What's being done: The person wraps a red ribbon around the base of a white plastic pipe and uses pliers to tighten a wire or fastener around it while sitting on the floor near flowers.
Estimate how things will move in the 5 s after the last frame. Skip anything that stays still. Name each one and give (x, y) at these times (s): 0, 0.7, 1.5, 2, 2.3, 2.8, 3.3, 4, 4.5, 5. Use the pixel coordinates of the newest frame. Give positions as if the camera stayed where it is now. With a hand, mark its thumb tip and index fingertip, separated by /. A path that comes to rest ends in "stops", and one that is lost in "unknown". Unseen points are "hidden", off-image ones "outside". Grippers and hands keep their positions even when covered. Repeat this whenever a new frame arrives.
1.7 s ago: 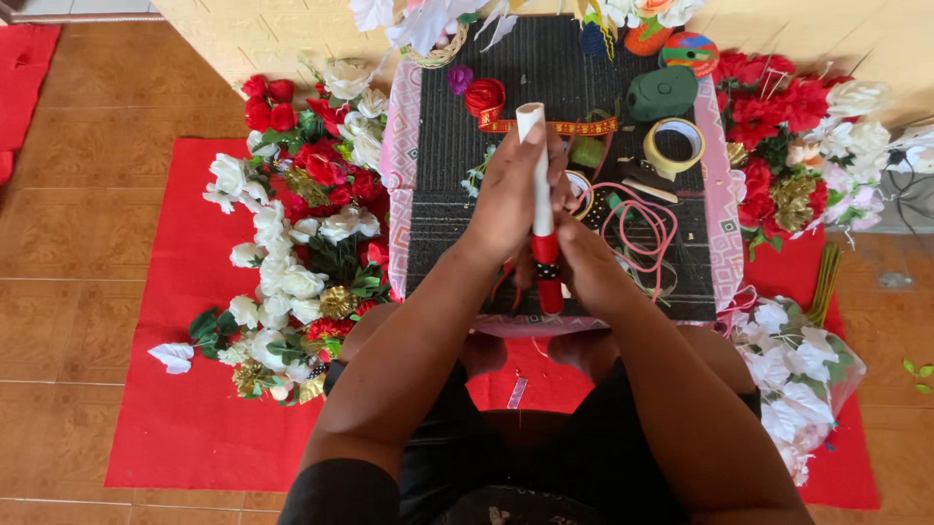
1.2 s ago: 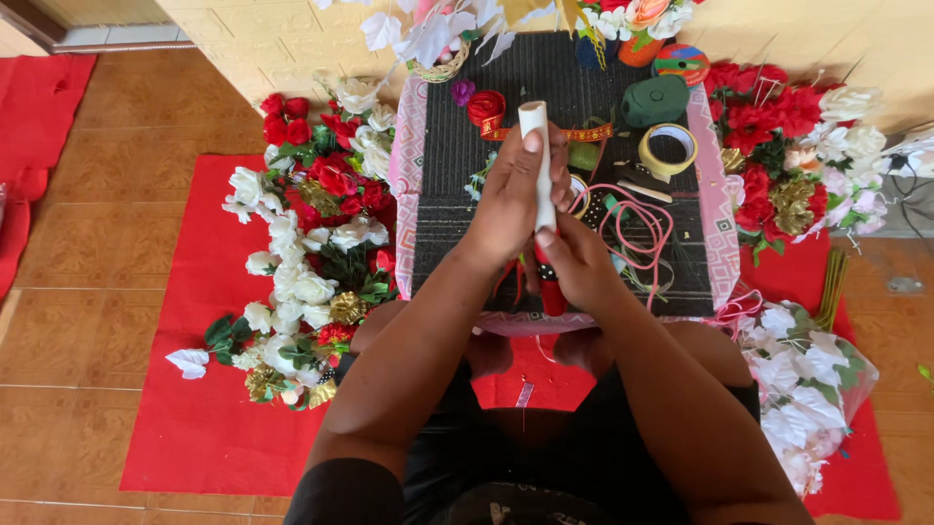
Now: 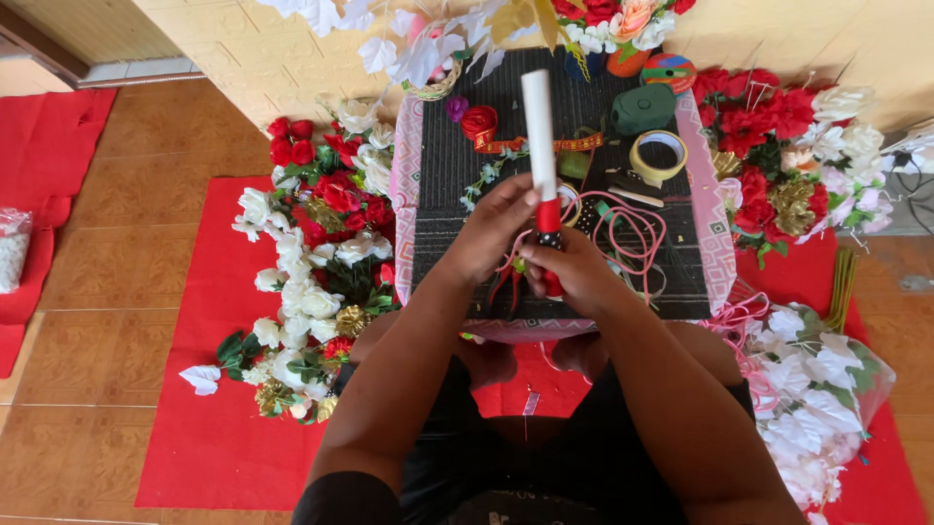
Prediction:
white plastic pipe wrapped with red ribbon: (546, 191) (580, 178) (462, 151) (486, 182) (500, 186) (524, 167) (532, 125) (506, 139) (522, 132) (531, 134)
left hand: (542, 196)/(552, 179) (517, 265)/(525, 263) (491, 193)/(484, 207) (519, 224)/(509, 231) (531, 239)/(523, 247) (557, 232)/(559, 228) (532, 168)/(525, 135) (502, 157)/(504, 147) (510, 171)/(509, 142) (521, 185)/(513, 149)
right hand: (520, 251)/(527, 252) (561, 212)/(536, 224) (533, 270)/(526, 257) (513, 207)/(508, 182) (524, 204)/(519, 193) (539, 192)/(547, 172) (546, 167)/(562, 128) (521, 183)/(528, 151) (525, 173)/(541, 141) (539, 158)/(537, 143)

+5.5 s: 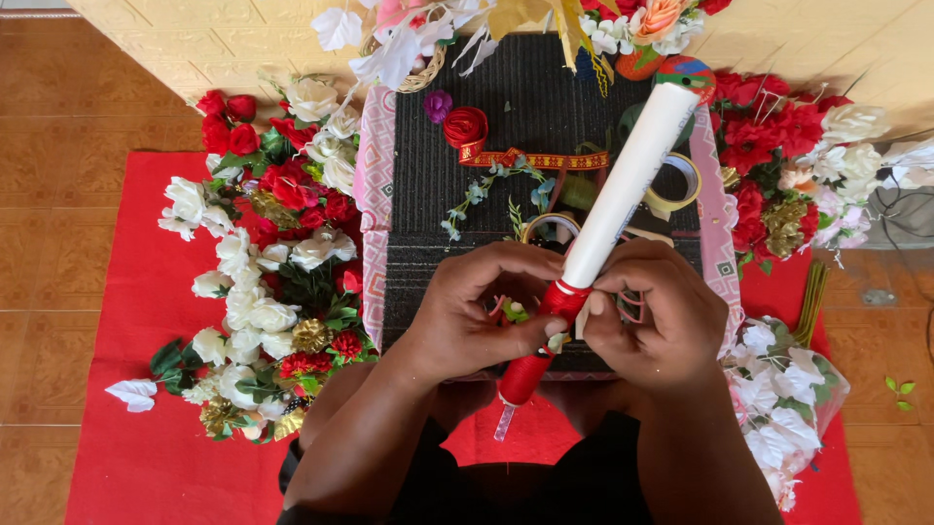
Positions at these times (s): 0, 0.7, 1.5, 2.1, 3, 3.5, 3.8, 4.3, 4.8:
white plastic pipe wrapped with red ribbon: (587, 260) (566, 257) (565, 242) (571, 249) (561, 249) (569, 256) (565, 251) (562, 239) (567, 238)
left hand: (562, 328)/(556, 275) (538, 284)/(556, 273) (548, 281)/(547, 258) (551, 286)/(556, 267) (552, 295)/(549, 258) (561, 298)/(564, 261) (563, 284)/(574, 257) (536, 266)/(539, 250) (541, 277)/(547, 247)
right hand: (588, 288)/(597, 280) (572, 286)/(571, 278) (576, 266)/(574, 259) (590, 269)/(592, 263) (574, 275)/(566, 259) (575, 268)/(577, 267) (574, 269)/(575, 272) (564, 273)/(569, 257) (591, 267)/(598, 265)

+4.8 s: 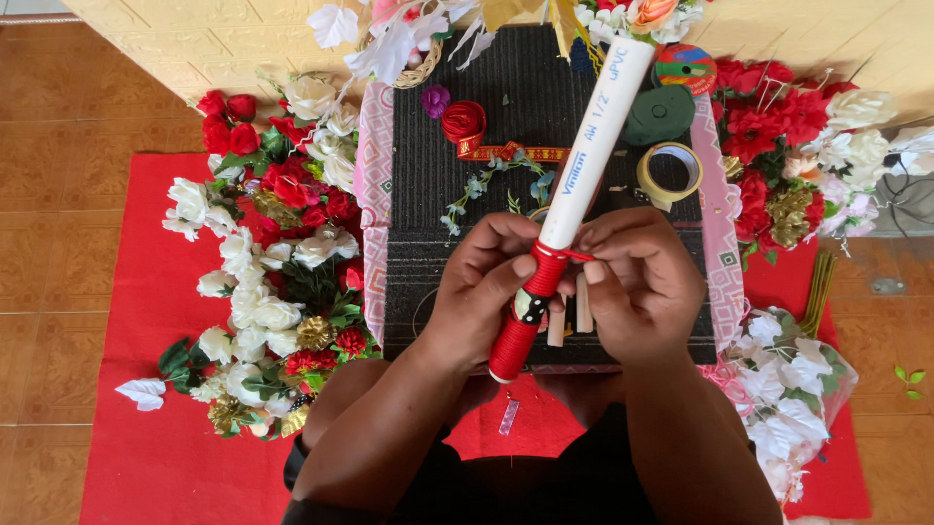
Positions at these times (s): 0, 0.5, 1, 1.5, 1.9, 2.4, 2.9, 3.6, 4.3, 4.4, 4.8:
white plastic pipe wrapped with red ribbon: (560, 229) (570, 237) (566, 232) (556, 227) (580, 240) (590, 244) (577, 235) (558, 232) (542, 231) (551, 231) (549, 226)
left hand: (535, 268)/(542, 238) (533, 275)/(550, 242) (537, 277)/(542, 238) (532, 271)/(535, 230) (549, 283)/(552, 239) (559, 289)/(569, 247) (550, 276)/(562, 243) (536, 257)/(543, 250) (521, 253)/(525, 241) (528, 258)/(532, 249) (529, 252)/(533, 245)
right hand: (585, 257)/(592, 255) (598, 275)/(629, 266) (599, 254)/(622, 246) (571, 258)/(574, 241) (581, 263)/(585, 256) (595, 271)/(603, 266) (577, 267)/(583, 261) (571, 258)/(563, 246) (559, 276)/(555, 271) (566, 265)/(563, 257) (557, 252)/(553, 233)

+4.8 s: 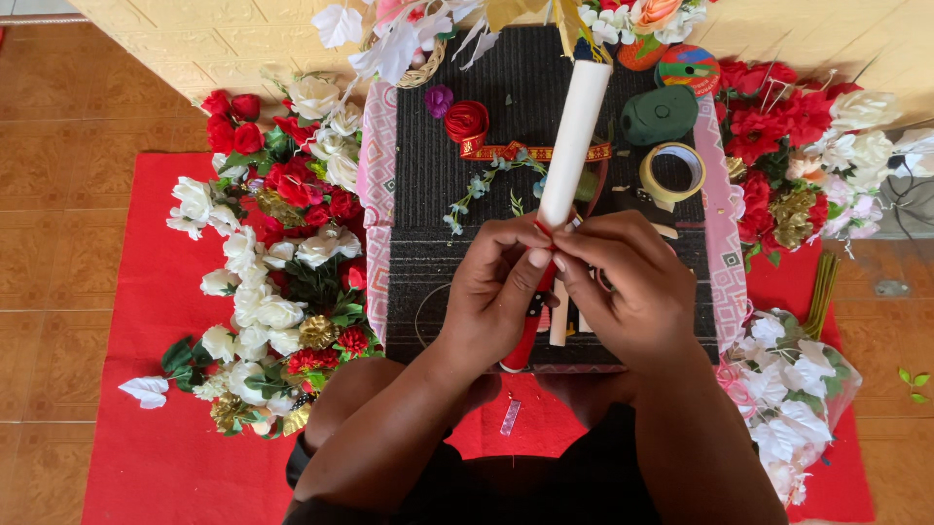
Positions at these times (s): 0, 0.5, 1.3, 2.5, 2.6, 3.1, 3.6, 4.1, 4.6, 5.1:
white plastic pipe wrapped with red ribbon: (552, 223) (565, 231) (569, 241) (552, 234) (552, 234) (546, 226) (561, 239) (559, 233) (580, 244) (586, 249)
left hand: (532, 249)/(536, 243) (547, 261)/(552, 256) (569, 279)/(571, 275) (543, 262)/(545, 252) (542, 263)/(544, 252) (534, 251)/(539, 246) (547, 276)/(549, 262) (546, 276)/(547, 270) (541, 277)/(541, 270) (529, 253)/(534, 250)
right hand: (560, 250)/(556, 230) (576, 257)/(578, 258) (584, 268)/(576, 268) (562, 251)/(566, 245) (562, 250)/(568, 244) (561, 244)/(551, 235) (576, 265)/(573, 266) (575, 263)/(566, 259) (583, 245)/(592, 207) (599, 250)/(594, 219)

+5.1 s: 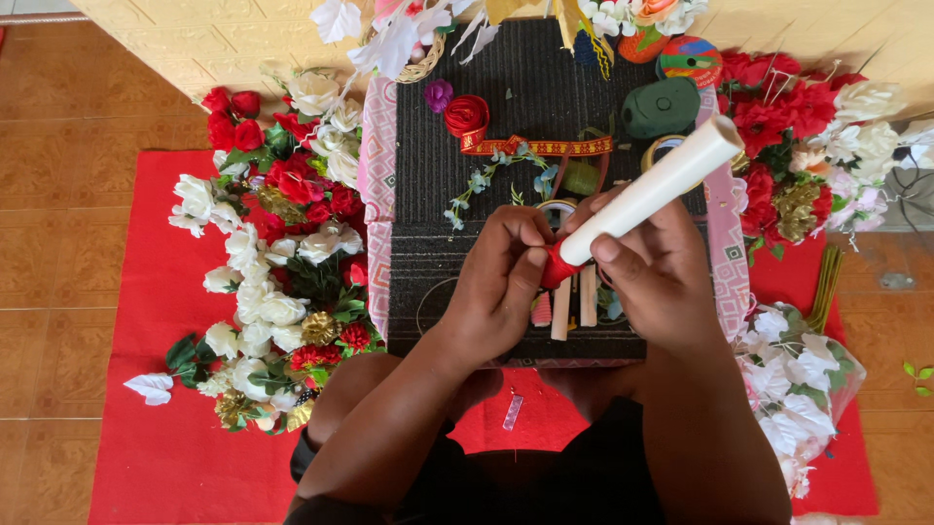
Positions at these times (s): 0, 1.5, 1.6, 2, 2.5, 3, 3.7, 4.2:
white plastic pipe wrapped with red ribbon: (587, 242) (593, 250) (598, 247) (585, 256) (572, 267) (581, 266) (566, 242) (574, 238)
left hand: (529, 246)/(534, 244) (555, 263)/(554, 253) (550, 256)/(551, 255) (524, 236)/(526, 243) (520, 239)/(514, 240) (526, 234)/(525, 239) (522, 236)/(517, 236) (534, 245)/(531, 249)
right hand: (600, 243)/(594, 211) (595, 250)/(602, 219) (605, 252)/(605, 221) (587, 261)/(598, 230) (561, 272)/(560, 254) (573, 271)/(567, 258) (531, 271)/(536, 233) (550, 261)/(555, 240)

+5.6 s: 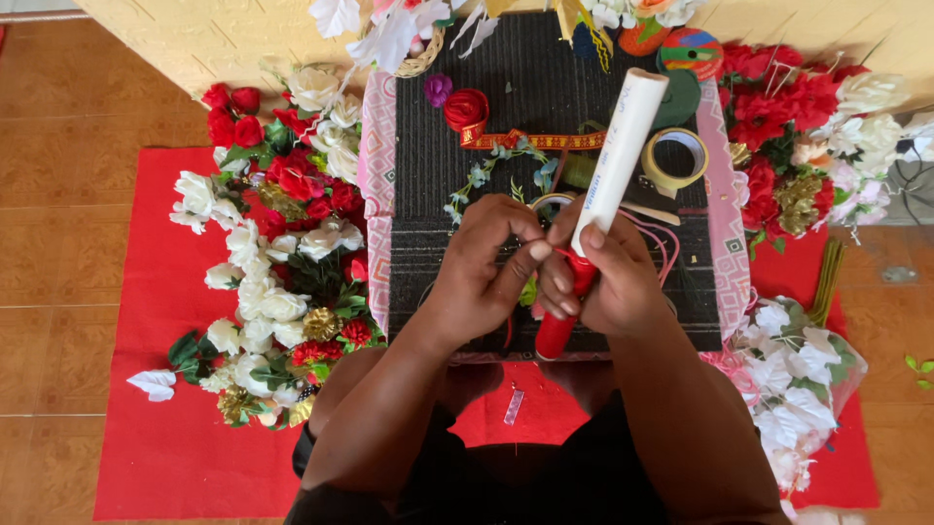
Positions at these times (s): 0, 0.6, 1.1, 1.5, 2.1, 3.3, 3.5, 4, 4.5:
white plastic pipe wrapped with red ribbon: (591, 233) (568, 224) (529, 257) (532, 263) (501, 249) (529, 211) (527, 211) (530, 214) (550, 203)
left hand: (544, 248)/(539, 252) (530, 243)/(525, 236) (514, 240)/(541, 214) (518, 246)/(529, 223) (511, 248)/(478, 211) (525, 240)/(523, 233) (531, 241)/(528, 232) (541, 247)/(545, 237) (545, 239)/(546, 199)
right hand: (590, 233)/(557, 245) (594, 221)/(567, 200) (543, 269)/(513, 248) (540, 298)/(503, 261) (530, 276)/(489, 259) (548, 245)/(550, 217) (547, 245)/(550, 224) (544, 243)/(548, 234) (558, 225)/(564, 221)

